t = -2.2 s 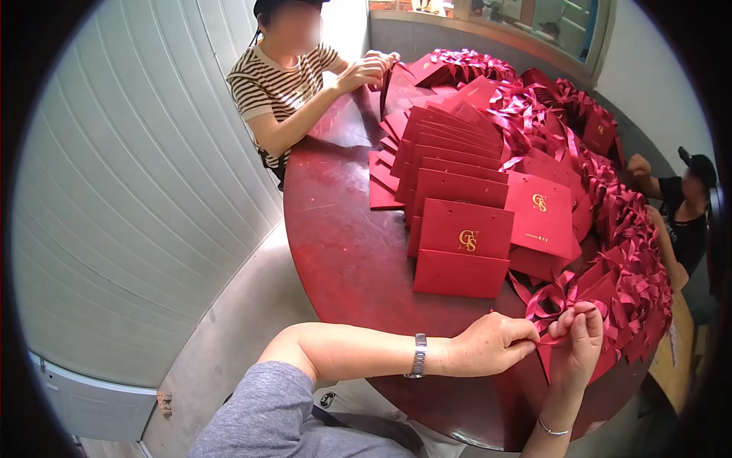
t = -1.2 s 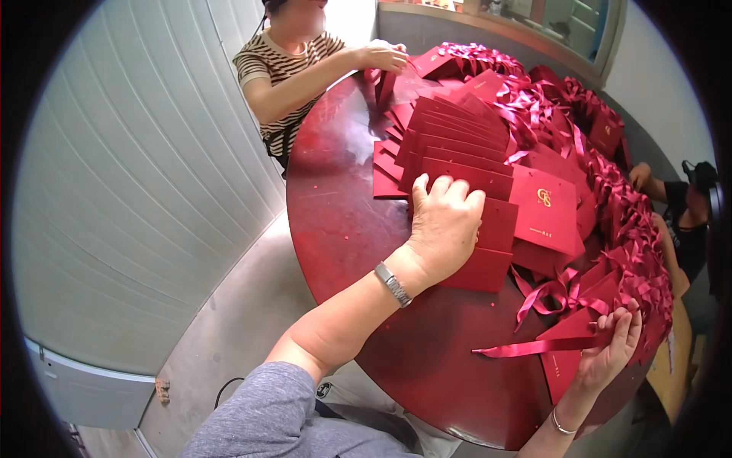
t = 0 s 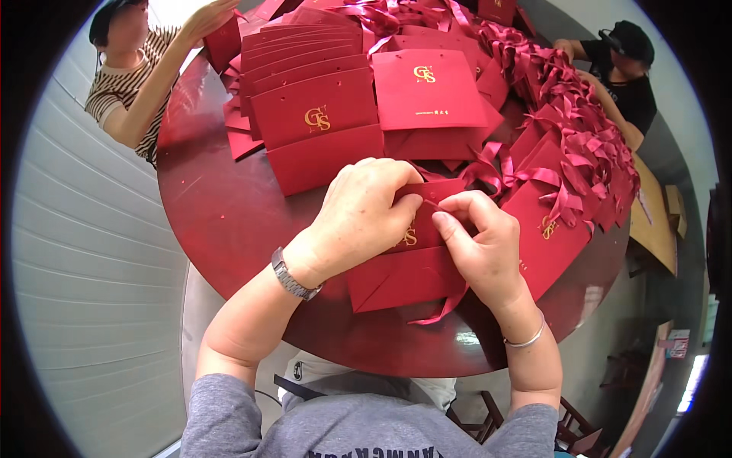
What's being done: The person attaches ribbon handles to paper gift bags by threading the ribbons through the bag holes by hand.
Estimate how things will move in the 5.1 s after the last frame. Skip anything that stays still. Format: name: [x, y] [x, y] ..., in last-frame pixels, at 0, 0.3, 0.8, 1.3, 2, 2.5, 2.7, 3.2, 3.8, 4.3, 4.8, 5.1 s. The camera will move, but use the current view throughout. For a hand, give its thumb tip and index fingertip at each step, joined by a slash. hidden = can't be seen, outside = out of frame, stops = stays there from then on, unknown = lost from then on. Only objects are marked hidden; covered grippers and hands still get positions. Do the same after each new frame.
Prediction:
red paper gift bag: [409, 252] [411, 258] [409, 275] [421, 266] [396, 283] [387, 285] [395, 286] [405, 282] [402, 286] [395, 265] [414, 235] [447, 242]
red satin ribbon: [455, 298] [457, 305] [459, 308] [454, 311] [451, 326] [446, 335] [449, 333] [456, 323] [456, 326] [433, 228] [440, 181] [467, 178]
left hand: [411, 199]/[410, 185] [416, 208]/[415, 196] [428, 223]/[423, 222] [421, 212]/[424, 199] [418, 224]/[412, 215] [412, 230]/[406, 226] [414, 219]/[413, 220] [405, 212]/[413, 201] [410, 233]/[421, 229] [376, 153]/[382, 150] [381, 183]/[379, 177] [412, 204]/[409, 196]
right hand: [440, 214]/[445, 208] [455, 214]/[459, 214] [450, 223]/[459, 228] [450, 217]/[458, 221] [433, 231]/[444, 235] [422, 240]/[432, 241] [426, 230]/[434, 236] [429, 234]/[441, 210] [428, 244]/[443, 224] [440, 237]/[449, 212] [455, 203]/[460, 183] [483, 208]/[490, 190]

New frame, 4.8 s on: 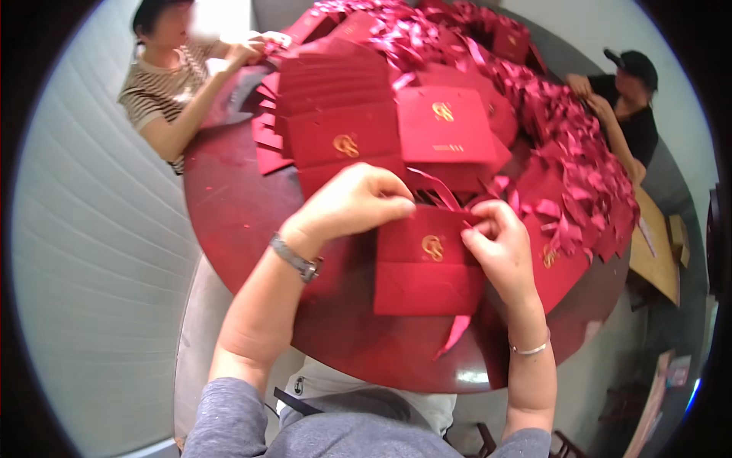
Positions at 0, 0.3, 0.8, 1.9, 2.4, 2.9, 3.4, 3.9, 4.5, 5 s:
red paper gift bag: [430, 260] [458, 269] [411, 233] [442, 240] [427, 240] [440, 248] [427, 247] [447, 241] [439, 263] [444, 262]
red satin ribbon: [457, 212] [481, 210] [479, 229] [486, 218] [475, 180] [482, 166] [484, 180] [471, 193] [469, 195] [442, 220]
left hand: [406, 209]/[404, 204] [432, 230]/[429, 223] [386, 173]/[390, 171] [419, 187]/[418, 185] [427, 193]/[428, 190] [440, 208]/[442, 199] [422, 220]/[431, 222] [391, 243]/[408, 237] [412, 258]/[425, 252] [395, 153]/[397, 145]
right hand: [469, 232]/[475, 215] [494, 239]/[501, 222] [482, 232]/[481, 205] [494, 234]/[491, 233] [450, 211]/[448, 222] [466, 212]/[476, 195] [443, 243]/[454, 223] [423, 261]/[428, 243] [442, 267]/[448, 245] [450, 264]/[459, 233]

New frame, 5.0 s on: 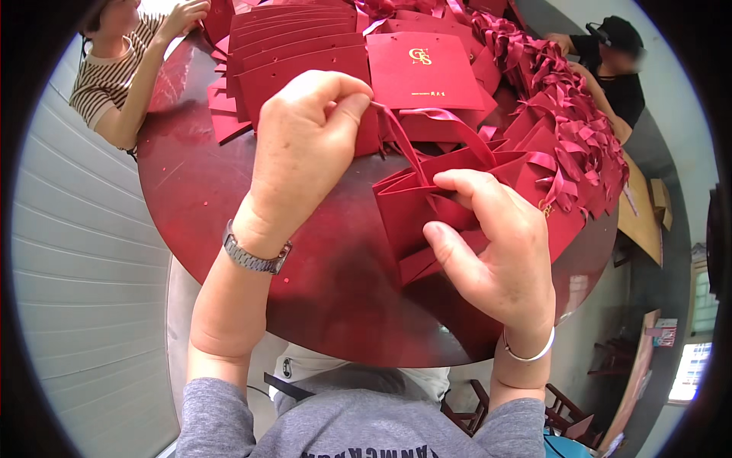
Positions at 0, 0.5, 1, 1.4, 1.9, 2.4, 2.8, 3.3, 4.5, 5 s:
red paper gift bag: [429, 223] [440, 235] [473, 244] [477, 242] [479, 242] [480, 245] [478, 246] [474, 248] [406, 306] [407, 273]
red satin ribbon: [421, 172] [465, 139] [498, 262] [495, 263] [499, 260] [476, 175] [478, 162] [485, 220] [463, 236] [442, 226]
left hand: [358, 98]/[360, 88] [417, 189]/[429, 171] [445, 216]/[457, 207] [445, 219]/[461, 210] [443, 223]/[461, 210] [453, 234]/[461, 227] [450, 228]/[464, 223] [445, 207]/[448, 198] [432, 269]/[440, 256] [428, 217]/[438, 212]
right hand: [436, 224]/[446, 187] [455, 220]/[453, 172] [505, 163]/[502, 170] [521, 144]/[512, 152] [577, 132]/[565, 135] [478, 140]/[489, 145] [493, 115]/[495, 124] [517, 143]/[488, 141] [472, 196]/[463, 187] [441, 172]/[438, 190]

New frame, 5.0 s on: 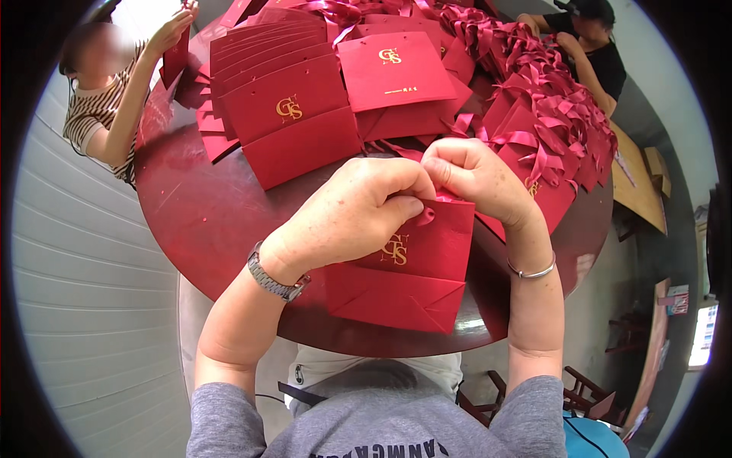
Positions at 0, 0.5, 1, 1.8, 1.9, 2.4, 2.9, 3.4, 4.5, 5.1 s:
red paper gift bag: [398, 261] [410, 271] [413, 277] [406, 181] [408, 179] [404, 210] [347, 198] [355, 210] [381, 223] [392, 218]
red satin ribbon: [428, 213] [448, 195] [429, 154] [399, 98] [401, 99] [391, 118] [347, 103] [351, 113] [368, 118] [358, 114]
red satin ribbon: hidden hidden hidden hidden hidden hidden [438, 166] [459, 147] [401, 164] [400, 166]
left hand: [413, 205]/[421, 199] [427, 218]/[435, 210] [421, 231]/[426, 218] [317, 118]/[316, 99] [309, 113]/[307, 94] [388, 165]/[376, 148] [331, 149]/[330, 142] [344, 158]/[342, 148] [371, 163]/[371, 153] [375, 153]/[393, 149]
right hand: [421, 162]/[421, 180] [418, 146]/[410, 157] [400, 154]/[395, 162] [437, 128]/[433, 99] [439, 128]/[442, 99] [417, 160]/[422, 110] [457, 172]/[444, 157] [477, 140]/[471, 136] [407, 162]/[414, 169] [402, 165]/[410, 165]

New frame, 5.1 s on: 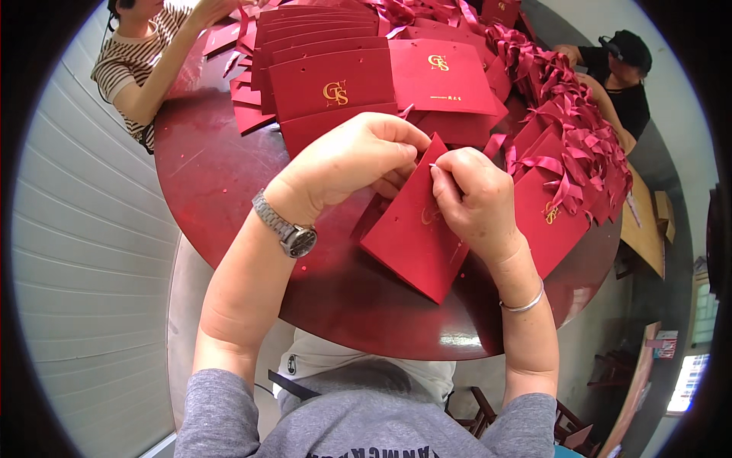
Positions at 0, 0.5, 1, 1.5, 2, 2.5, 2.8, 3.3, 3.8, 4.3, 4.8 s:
red paper gift bag: [421, 220] [425, 222] [430, 234] [426, 238] [441, 212] [426, 182] [392, 168] [387, 158] [399, 165] [421, 178] [431, 217]
red satin ribbon: [405, 112] [406, 116] [405, 145] [403, 176] [462, 142] [455, 111] [417, 101] [420, 104] [423, 107] [426, 111] [452, 150]
red satin ribbon: [438, 169] [463, 190] [464, 209] [462, 195] [483, 205] [471, 185] [434, 198] [438, 186] [531, 157] [503, 186] [447, 200]
left hand: [417, 153]/[432, 152] [414, 158]/[425, 153] [421, 154]/[433, 150] [382, 113]/[390, 109] [407, 146]/[410, 135] [385, 128]/[385, 125] [360, 112]/[359, 112] [353, 103]/[350, 105] [364, 111]/[361, 112] [387, 128]/[380, 125] [414, 164]/[416, 157]
right hand: [439, 169]/[446, 171] [467, 153]/[461, 134] [470, 174]/[469, 165] [474, 178]/[475, 174] [485, 157]/[483, 154] [505, 135]/[498, 125] [482, 190]/[475, 182] [516, 189]/[507, 178] [593, 265]/[597, 194] [618, 288]/[615, 249] [439, 179]/[438, 187]

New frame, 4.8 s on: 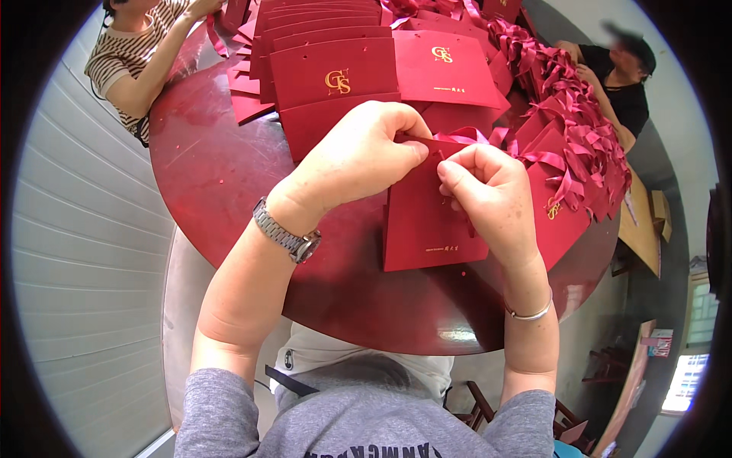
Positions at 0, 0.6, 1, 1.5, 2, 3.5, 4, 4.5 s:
red paper gift bag: [435, 206] [457, 212] [447, 217] [435, 227] [437, 224] [436, 231] [441, 227] [453, 231]
red satin ribbon: [457, 137] [483, 133] [478, 130] [472, 140] [476, 136] [458, 148] [468, 153] [451, 156]
red satin ribbon: [452, 189] [454, 181] [456, 176] [458, 169] [461, 167] [423, 160] [411, 136] [444, 190]
left hand: [418, 150]/[419, 144] [437, 159]/[444, 151] [441, 150]/[425, 158] [430, 179]/[431, 176] [433, 171]/[438, 173] [407, 103]/[408, 105] [354, 63]/[359, 67] [417, 122]/[428, 98]
right hand: [443, 166]/[443, 175] [459, 164]/[466, 156] [445, 174]/[456, 157] [442, 207]/[453, 174] [450, 204]/[460, 171] [440, 229]/[447, 191] [468, 210]/[465, 180] [524, 150]/[520, 132]

